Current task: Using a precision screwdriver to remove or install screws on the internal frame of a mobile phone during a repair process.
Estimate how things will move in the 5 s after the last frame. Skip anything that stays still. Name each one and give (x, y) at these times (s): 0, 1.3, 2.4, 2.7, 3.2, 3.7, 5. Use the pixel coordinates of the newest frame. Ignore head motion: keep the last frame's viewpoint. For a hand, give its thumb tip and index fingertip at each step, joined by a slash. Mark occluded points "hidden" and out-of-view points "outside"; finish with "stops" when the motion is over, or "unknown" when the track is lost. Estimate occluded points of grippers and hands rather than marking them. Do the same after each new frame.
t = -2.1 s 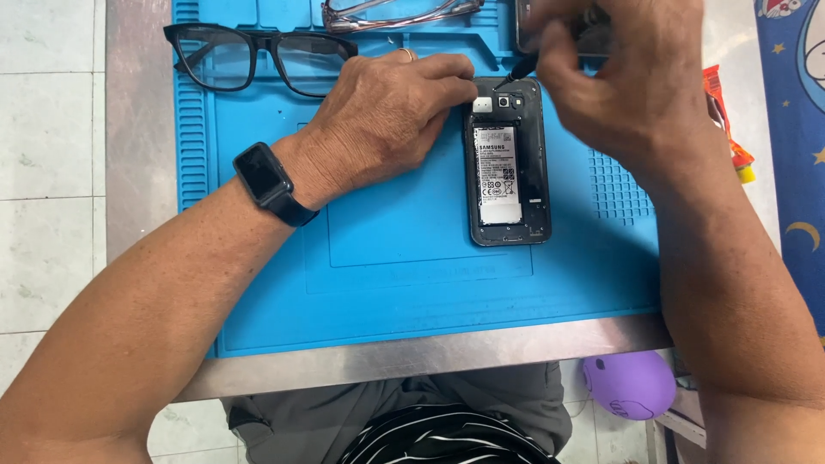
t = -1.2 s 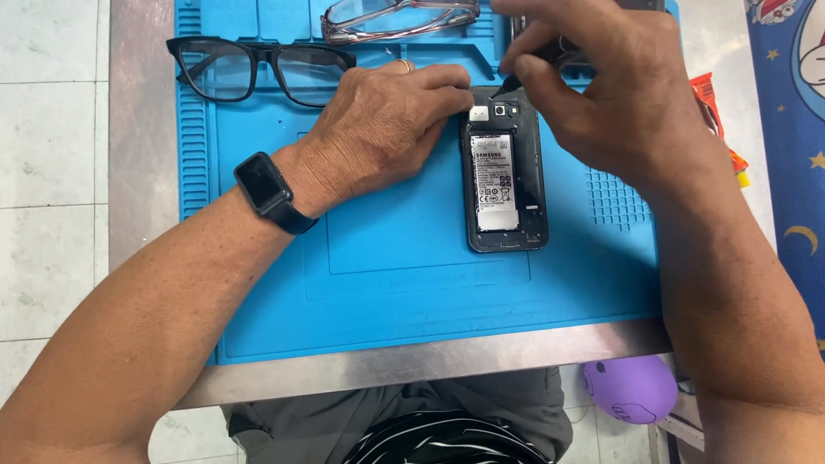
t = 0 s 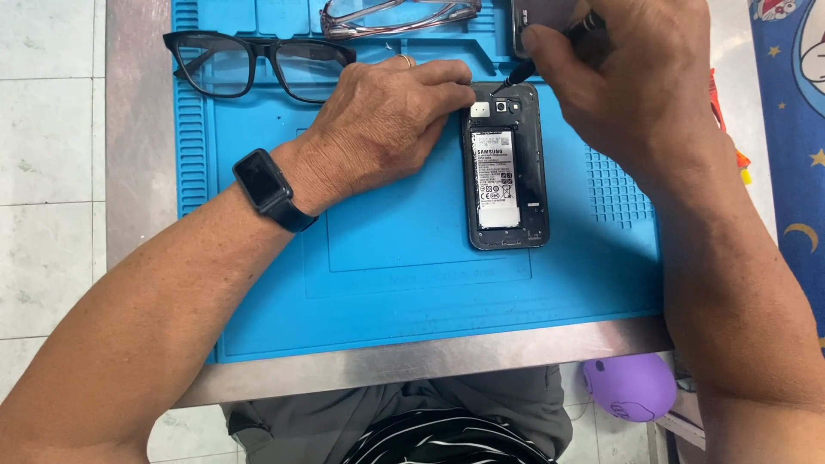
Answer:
black precision screwdriver: (570, 37) (551, 45) (556, 43) (564, 37) (547, 51) (570, 33) (528, 70)
right hand: (537, 26)/(569, 29) (544, 53)/(523, 44) (542, 59)/(534, 50) (554, 47)/(542, 52) (555, 71)/(511, 46) (543, 25)/(565, 33) (540, 28)/(556, 39)

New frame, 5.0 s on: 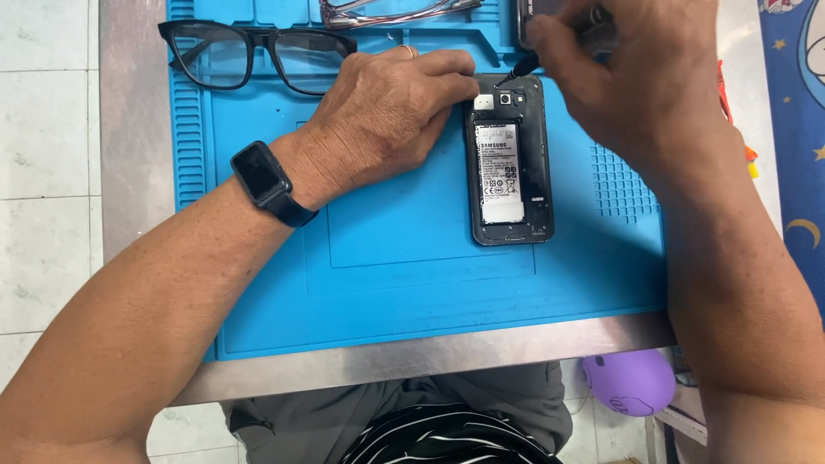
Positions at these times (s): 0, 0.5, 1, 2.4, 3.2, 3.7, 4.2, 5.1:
black precision screwdriver: (532, 62) (540, 59) (560, 64) (560, 53) (557, 58) (550, 69) (565, 6) (561, 33)
right hand: (545, 18)/(562, 30) (545, 9)/(581, 27) (589, 17)/outside (584, 36)/outside (579, 37)/outside (579, 48)/outside outside/(554, 2) (526, 17)/(550, 33)

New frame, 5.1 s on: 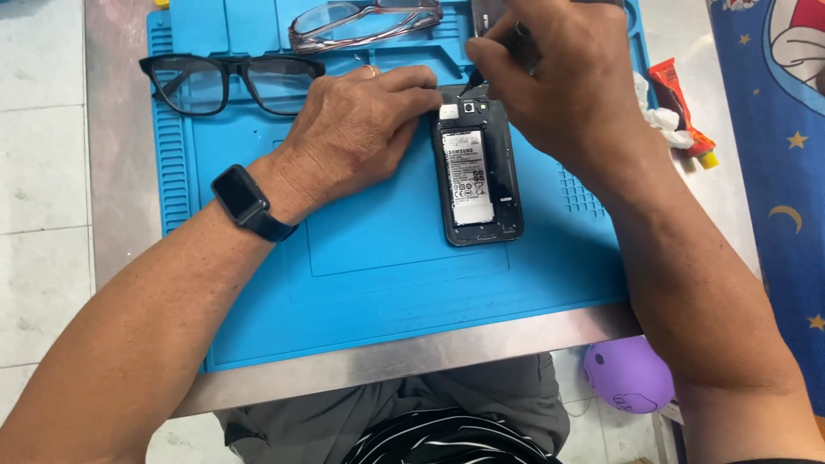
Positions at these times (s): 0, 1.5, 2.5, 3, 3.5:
black precision screwdriver: (508, 45) (563, 24) (552, 27) (568, 25) (559, 32)
right hand: (475, 32)/(498, 46) (540, 19)/(546, 39) (536, 24)/(519, 35) (538, 3)/(561, 23) (535, 35)/(530, 18)

